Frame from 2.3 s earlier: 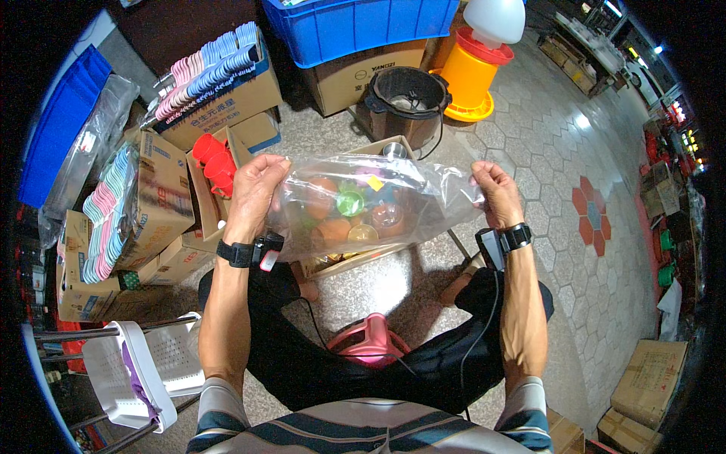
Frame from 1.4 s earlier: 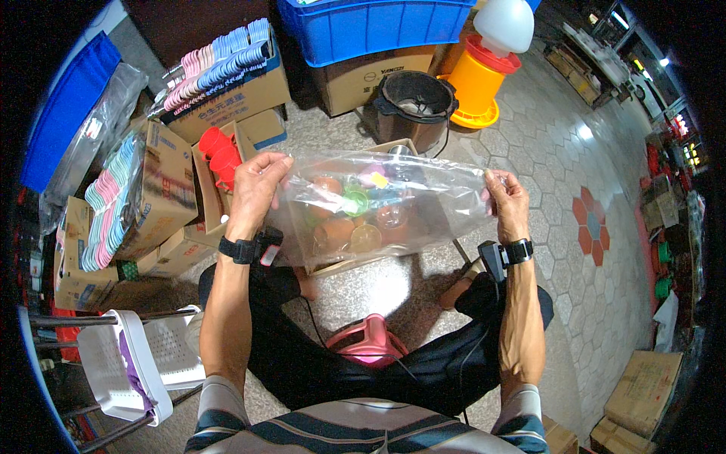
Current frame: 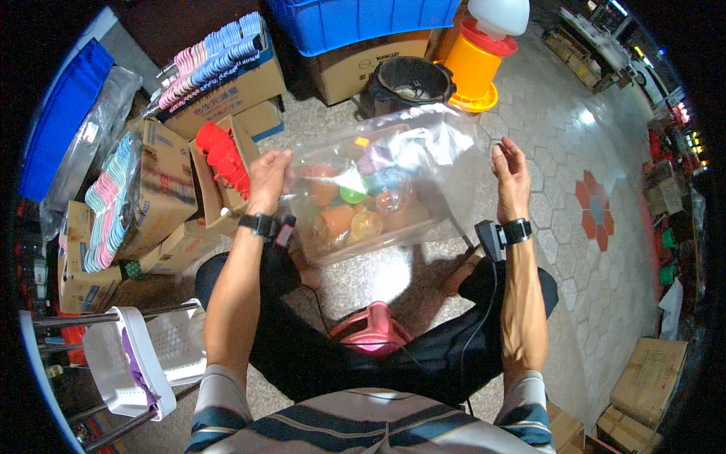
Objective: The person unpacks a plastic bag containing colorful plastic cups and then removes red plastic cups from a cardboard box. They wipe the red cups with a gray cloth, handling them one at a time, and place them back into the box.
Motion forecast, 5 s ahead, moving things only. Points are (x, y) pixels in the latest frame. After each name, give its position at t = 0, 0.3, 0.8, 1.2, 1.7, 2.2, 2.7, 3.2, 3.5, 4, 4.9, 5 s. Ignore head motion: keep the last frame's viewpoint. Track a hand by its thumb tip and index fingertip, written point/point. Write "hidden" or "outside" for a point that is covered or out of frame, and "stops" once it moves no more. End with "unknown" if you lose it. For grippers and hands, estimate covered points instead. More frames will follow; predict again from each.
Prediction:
clear plastic bag: (378, 184) (368, 194) (361, 207) (362, 200) (365, 196) (365, 196) (364, 194) (363, 192) (362, 188) stops
left hand: (287, 153)/(291, 162) (293, 172)/(295, 180) (286, 173)/(283, 182) (287, 159)/(280, 159) (341, 260)/(334, 223) (329, 250)/(321, 222) (339, 262)/(337, 236) (330, 251)/(329, 232) (328, 250)/(327, 235) (339, 255)/(348, 233) (333, 245)/(332, 244) (332, 248)/(331, 247)
right hand: (497, 150)/(503, 139) (489, 163)/(488, 155) (461, 179)/(458, 174) (415, 227)/(415, 216) (405, 241)/(406, 220) (402, 237)/(404, 214) (402, 236)/(403, 212) (417, 226)/(421, 216) (406, 229)/(411, 221) stops

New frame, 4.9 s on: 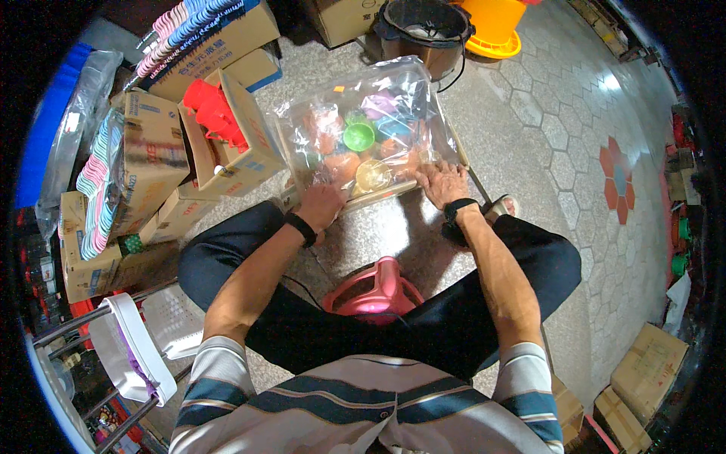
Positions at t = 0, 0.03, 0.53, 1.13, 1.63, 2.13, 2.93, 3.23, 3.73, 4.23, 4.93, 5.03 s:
left hand: (337, 199)/(336, 197) (336, 201)/(336, 200) (331, 197)/(332, 186) (331, 200)/(335, 194) (339, 209)/(342, 200) (325, 129)/(316, 109) (370, 116)/(365, 97) (388, 97)/(386, 78) (401, 93)/(402, 80) (405, 93)/(408, 79) (403, 87)/(406, 78) (403, 86)/(406, 78)
right hand: (418, 175)/(425, 167) (419, 176)/(426, 168) (398, 191)/(402, 179) (399, 186)/(400, 174) (395, 187)/(396, 170) (395, 190)/(397, 171) (394, 193)/(397, 174) (392, 194)/(397, 180) stops

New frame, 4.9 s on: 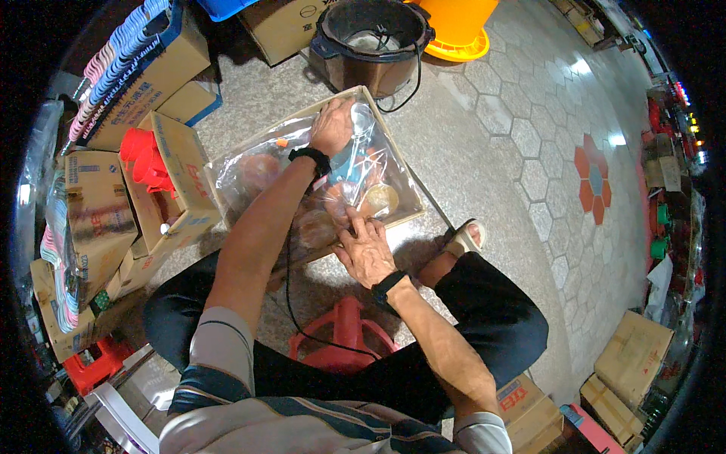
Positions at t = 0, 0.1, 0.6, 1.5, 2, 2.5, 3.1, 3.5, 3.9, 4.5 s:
clear plastic bag: (318, 175) (319, 174) (320, 173) (311, 190) (277, 233) (251, 253) (248, 244) (270, 218) (258, 250) (238, 269)
left hand: (348, 112)/(352, 100) (347, 111)/(351, 99) (356, 109)/(356, 99) (342, 142)/(346, 120) (266, 200)/(265, 178) (276, 235)/(265, 209) (246, 174)/(241, 158) (247, 162)/(238, 150) (248, 184)/(248, 176) (242, 210)/(241, 204)
right hand: (340, 249)/(341, 228) (339, 249)/(341, 228) (338, 249)/(339, 227) (344, 241)/(345, 219) (390, 204)/(394, 193) (421, 190)/(427, 186) (417, 197)/(422, 190) (417, 198)/(422, 193) (417, 196)/(424, 192) (416, 188)/(428, 183)

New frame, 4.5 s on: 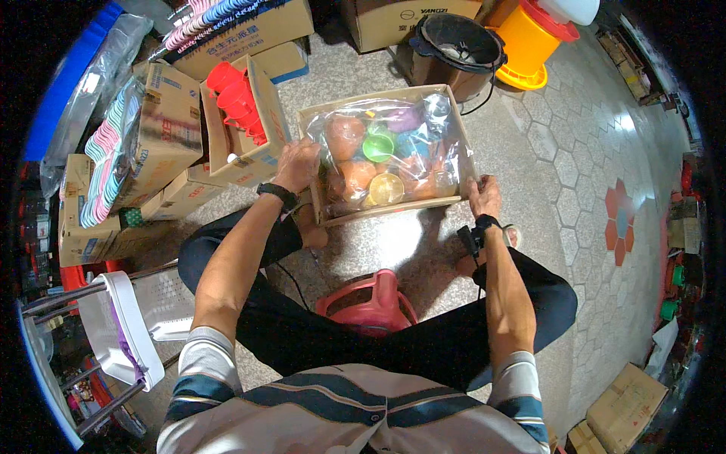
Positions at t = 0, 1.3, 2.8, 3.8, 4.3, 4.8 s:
wide cardboard box of colorful cups: (386, 157) (384, 155) (377, 132) (355, 89) (353, 81) (353, 78)
left hand: (317, 161)/(316, 156) (357, 187)/(348, 185) (329, 192)/(322, 193) (296, 137)/(301, 141) (298, 129)/(303, 134) (300, 127)/(308, 131)
right hand: (473, 181)/(483, 180) (465, 171)/(477, 169) (423, 164)/(431, 157) (393, 124)/(408, 116) (390, 116)/(410, 109) (391, 113)/(407, 105)

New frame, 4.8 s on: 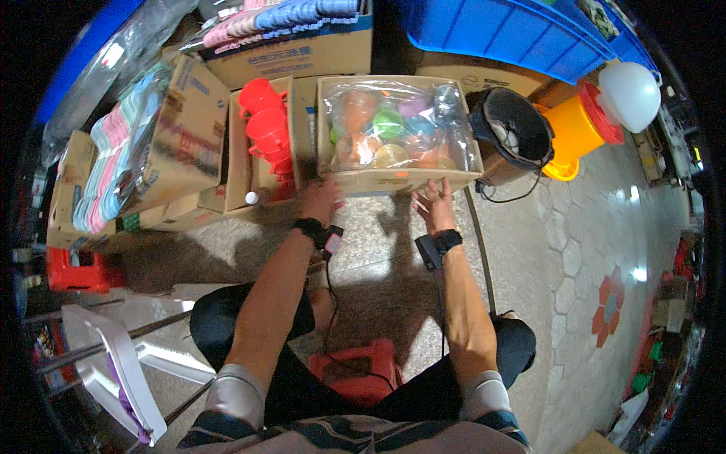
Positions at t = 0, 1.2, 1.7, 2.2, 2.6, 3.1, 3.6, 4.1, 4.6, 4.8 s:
narrow cardboard box of red cups: (265, 145) (278, 165) (289, 189) (324, 233) (372, 267) (375, 272) (375, 267) (420, 269) (433, 266) (431, 264)
left hand: (329, 176)/(336, 181) (307, 211)/(310, 209) (343, 236)/(344, 231) (399, 282)/(397, 280) (442, 321)/(437, 318) (330, 257)/(323, 260) (358, 291)/(357, 293) (391, 289)/(386, 278) (387, 313)/(387, 301) (382, 310)/(381, 302)
right hand: (429, 188)/(445, 179) (531, 284)/(524, 266) (523, 283)/(516, 267) (512, 288)/(508, 272) (487, 290)/(487, 278) (449, 301)/(454, 294) (450, 308)/(450, 302) (455, 339)/(456, 335) (454, 340)/(454, 338) (449, 342)/(451, 342)

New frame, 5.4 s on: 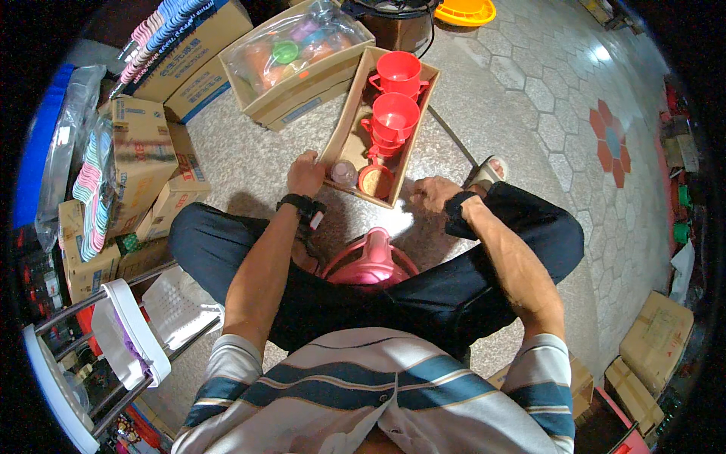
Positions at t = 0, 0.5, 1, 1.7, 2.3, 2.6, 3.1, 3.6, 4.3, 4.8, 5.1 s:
left hand: (320, 164)/(317, 157) (316, 165)/(324, 153) (313, 153)/(303, 140) (308, 133)/(304, 127) (339, 132)/(333, 134) (339, 153)/(332, 158) (329, 153)/(322, 156) (350, 177)/(346, 179) (351, 197)/(350, 195) (345, 186)/(352, 179) (327, 171)/(329, 167)
right hand: (414, 198)/(419, 196) (422, 188)/(425, 184) (425, 196)/(428, 192) (401, 241)/(402, 239) (394, 248)/(392, 241) (413, 252)/(416, 249) (411, 250)/(414, 244) (414, 251)/(412, 243) (427, 244)/(429, 241) (428, 241)/(431, 235) (438, 227)/(442, 228)

